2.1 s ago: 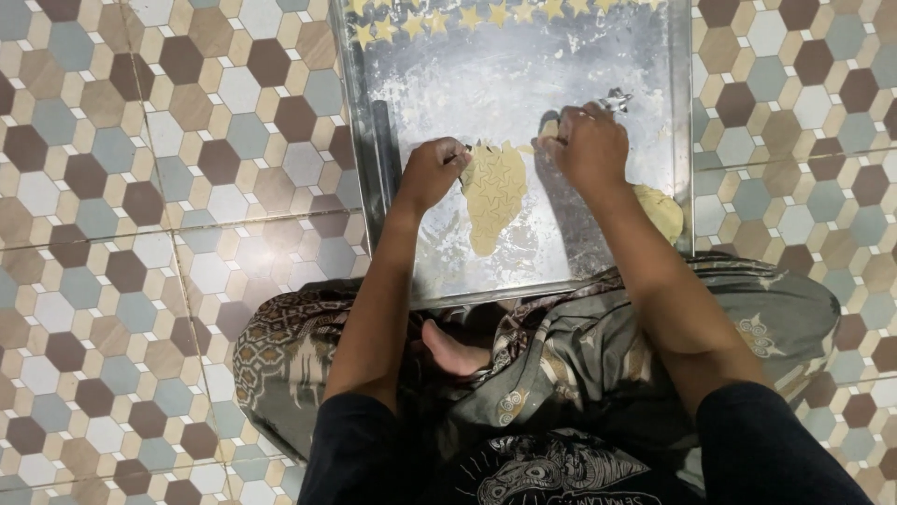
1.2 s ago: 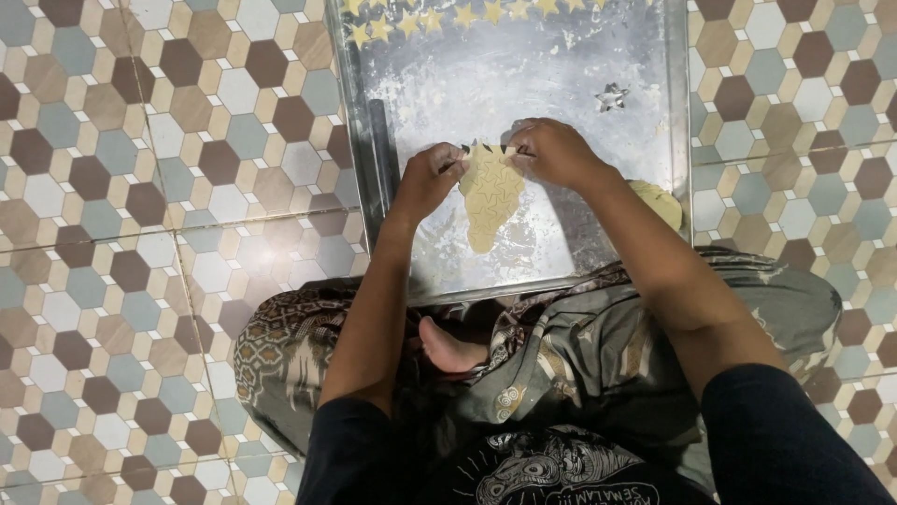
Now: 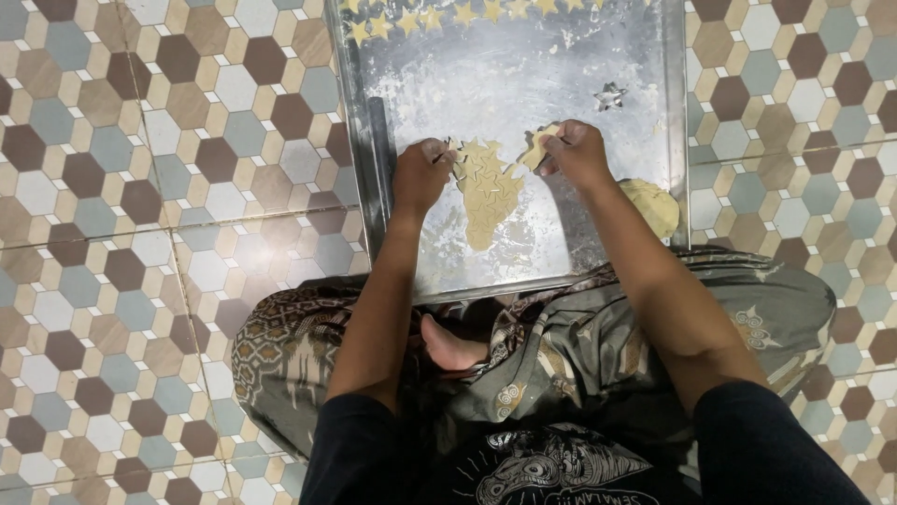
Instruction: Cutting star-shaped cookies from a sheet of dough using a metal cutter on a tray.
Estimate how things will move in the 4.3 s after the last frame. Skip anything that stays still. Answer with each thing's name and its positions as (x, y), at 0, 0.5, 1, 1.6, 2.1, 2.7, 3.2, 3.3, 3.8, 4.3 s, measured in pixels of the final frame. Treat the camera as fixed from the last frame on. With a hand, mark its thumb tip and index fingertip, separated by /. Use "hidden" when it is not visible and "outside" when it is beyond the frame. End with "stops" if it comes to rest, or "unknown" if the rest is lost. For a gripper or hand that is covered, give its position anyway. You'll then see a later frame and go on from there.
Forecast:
ragged dough scrap: (540, 146) (573, 146) (568, 146) (569, 145) (560, 150) stops
left hand: (448, 154)/(445, 150) (445, 155)/(449, 159) (448, 157)/(448, 158) (450, 157)/(451, 156) (449, 155)/(450, 152) (452, 147)/(453, 147) (445, 133)/(446, 136) stops
right hand: (545, 137)/(547, 140) (604, 146)/(608, 151) (601, 147)/(601, 139) (600, 147)/(609, 129) (579, 146)/(583, 143) (505, 131)/(498, 117) (512, 134)/(505, 125) (509, 146)/(504, 137) (492, 147)/(488, 144) (470, 159)/(479, 138)

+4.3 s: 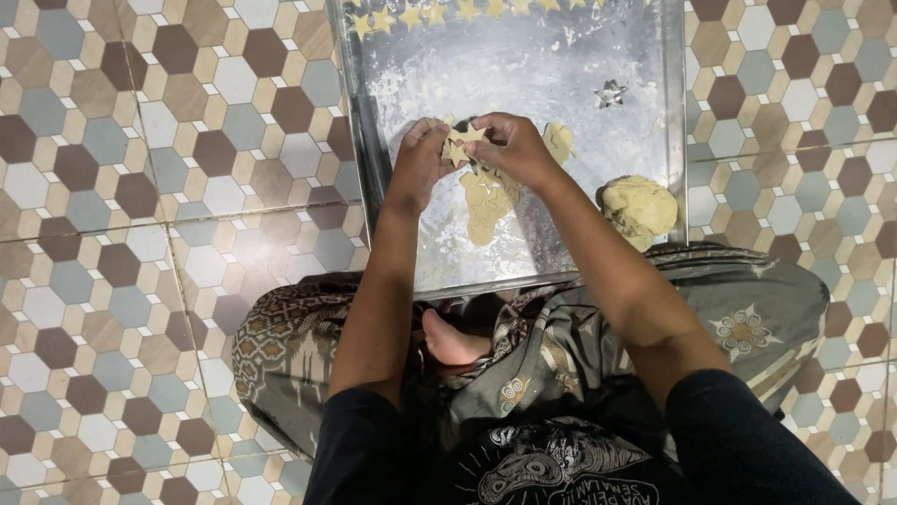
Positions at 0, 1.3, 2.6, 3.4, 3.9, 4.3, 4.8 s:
dough star: hidden (497, 122) (504, 121) (533, 106) (519, 95) (462, 54) (462, 54)
left hand: (444, 123)/(444, 127) (429, 125)/(420, 108) (506, 137)/(500, 149) (485, 132)/(484, 132) (445, 167)/(442, 177) (393, 157)/(395, 155) (380, 149)/(378, 145)
right hand: (465, 150)/(473, 130) (492, 126)/(500, 123) (501, 121)/(508, 126) (532, 107)/(539, 117) (516, 103)/(519, 108) (490, 73)/(501, 76) (454, 136)/(438, 115)

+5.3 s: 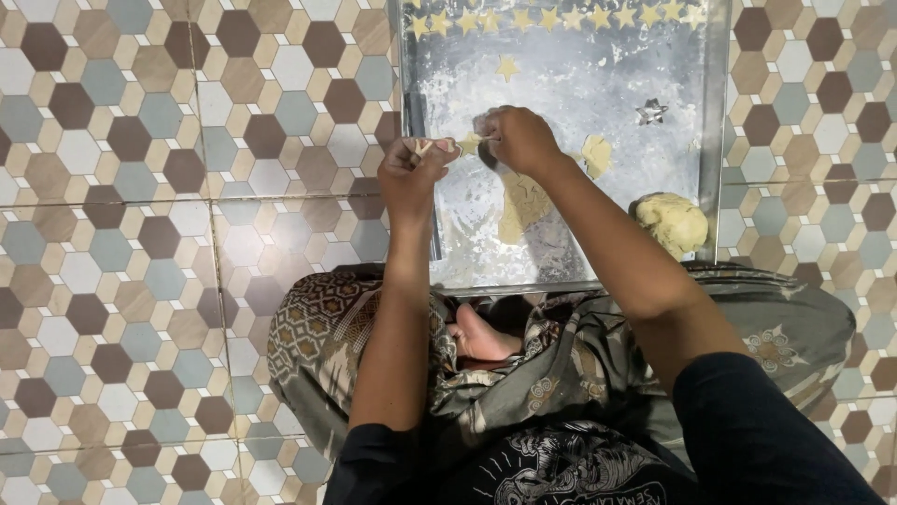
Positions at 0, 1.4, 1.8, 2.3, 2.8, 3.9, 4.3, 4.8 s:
dough star: hidden (560, 159) (557, 175) (521, 166) (508, 83) (494, 40) stops
left hand: (446, 148)/(436, 150) (557, 167)/(549, 164) (558, 183)/(554, 183) (523, 170)/(520, 167) (521, 86)/(513, 88) (511, 199)/(503, 190) (509, 196)/(506, 185) (512, 194)/(511, 180)
right hand: (492, 147)/(486, 139) (579, 165)/(576, 165) (567, 174)/(569, 177) (609, 173)/(613, 156) (612, 201)/(611, 196) (599, 188)/(600, 177) (561, 168)/(567, 150) (549, 169)/(556, 160)

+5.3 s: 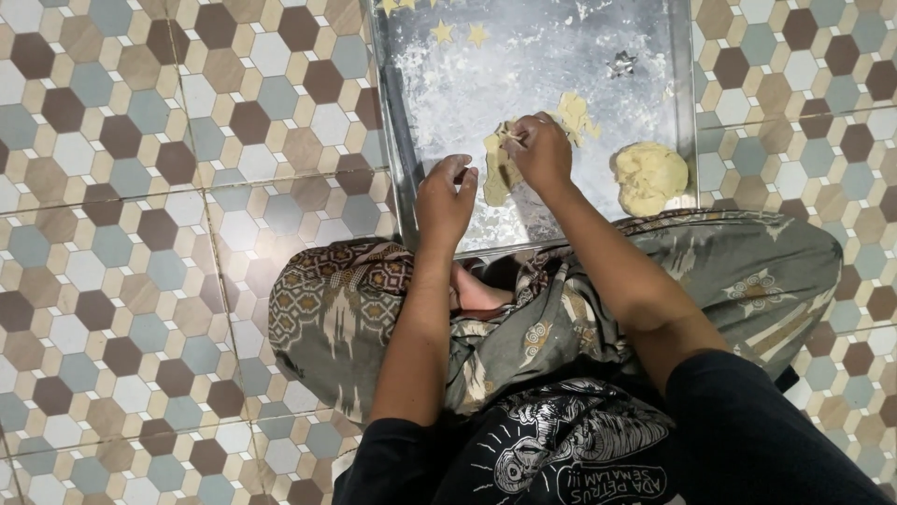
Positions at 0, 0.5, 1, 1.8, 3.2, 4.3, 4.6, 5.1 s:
dough star: (507, 136) (542, 128) (548, 116) (495, 23) stops
dough star: hidden hidden hidden hidden (507, 135) (535, 120) (550, 2) (548, 40)
left hand: (471, 173)/(469, 161) (491, 154)/(482, 125) (480, 143)/(477, 127) (473, 145)/(469, 132) (474, 151)/(477, 135) (498, 148)/(500, 134) (493, 150)/(495, 134) (489, 136)/(489, 137)
right hand: (509, 146)/(515, 137) (539, 134)/(544, 128) (557, 109)/(553, 107) (554, 109)/(553, 98) (516, 135)/(514, 128) (535, 117)/(533, 114) outside (567, 115)/(566, 105)

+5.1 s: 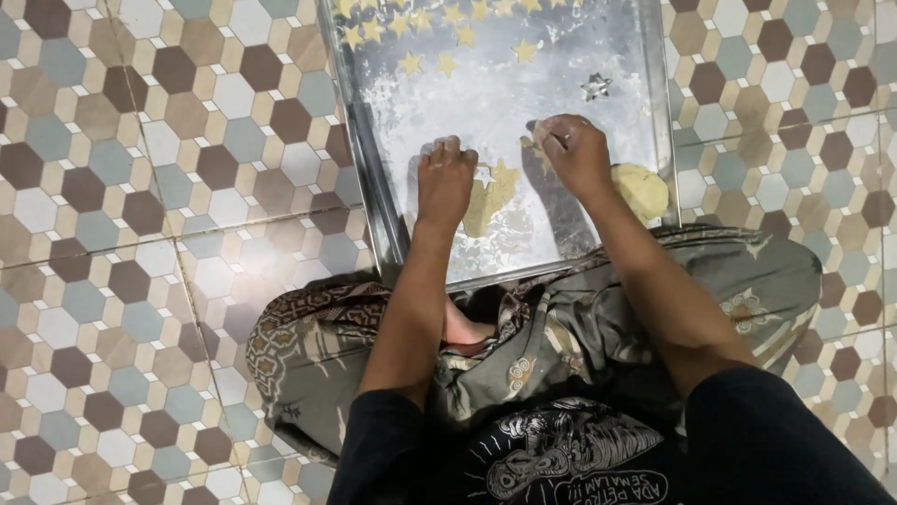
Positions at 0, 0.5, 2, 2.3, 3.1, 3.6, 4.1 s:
left hand: (468, 164)/(468, 165) (474, 171)/(475, 169) (490, 187)/(493, 178) (490, 183)/(491, 176) (478, 179)/(472, 186) (483, 187)/(463, 208) (493, 175)/(492, 193)
right hand: (548, 137)/(547, 126) (524, 169)/(521, 158) (538, 168)/(532, 159) (517, 220)/(516, 213) (498, 211)/(506, 218) (492, 213)/(498, 220) (535, 180)/(532, 172)

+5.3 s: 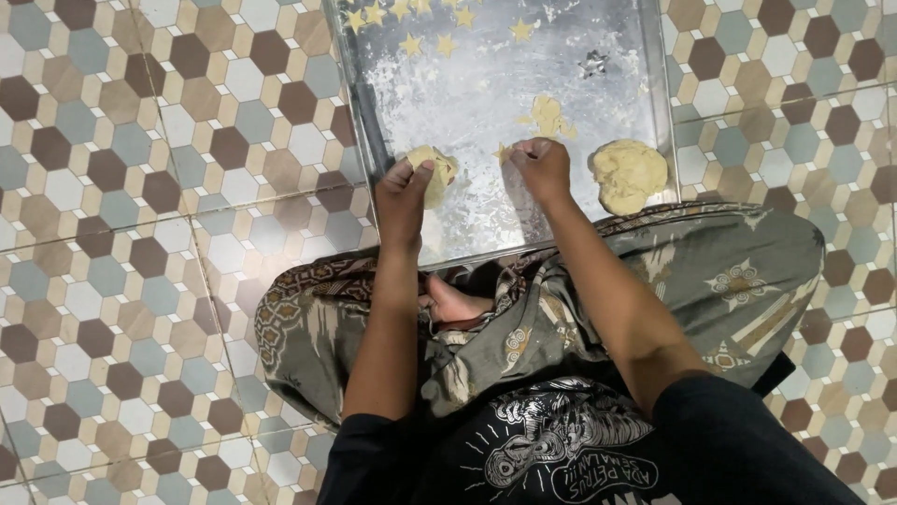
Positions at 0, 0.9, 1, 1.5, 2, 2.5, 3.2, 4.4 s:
flat sheet of yellow dough: (430, 173) (463, 188) (465, 189) (475, 186) (469, 184) (476, 181) (472, 185) (486, 182)
left hand: (424, 165)/(429, 164) (458, 169)/(462, 176) (461, 171)/(463, 182) (479, 180)/(475, 186) (473, 166)/(473, 171) (501, 194)/(487, 172) (463, 170)/(470, 157) (496, 188)/(486, 184)
right hand: (515, 153)/(514, 153) (499, 156)/(475, 175) (499, 156)/(476, 171) (482, 196)/(486, 159) (491, 190)/(499, 154) (507, 160)/(518, 136) (509, 164)/(514, 137) (506, 183)/(515, 141)

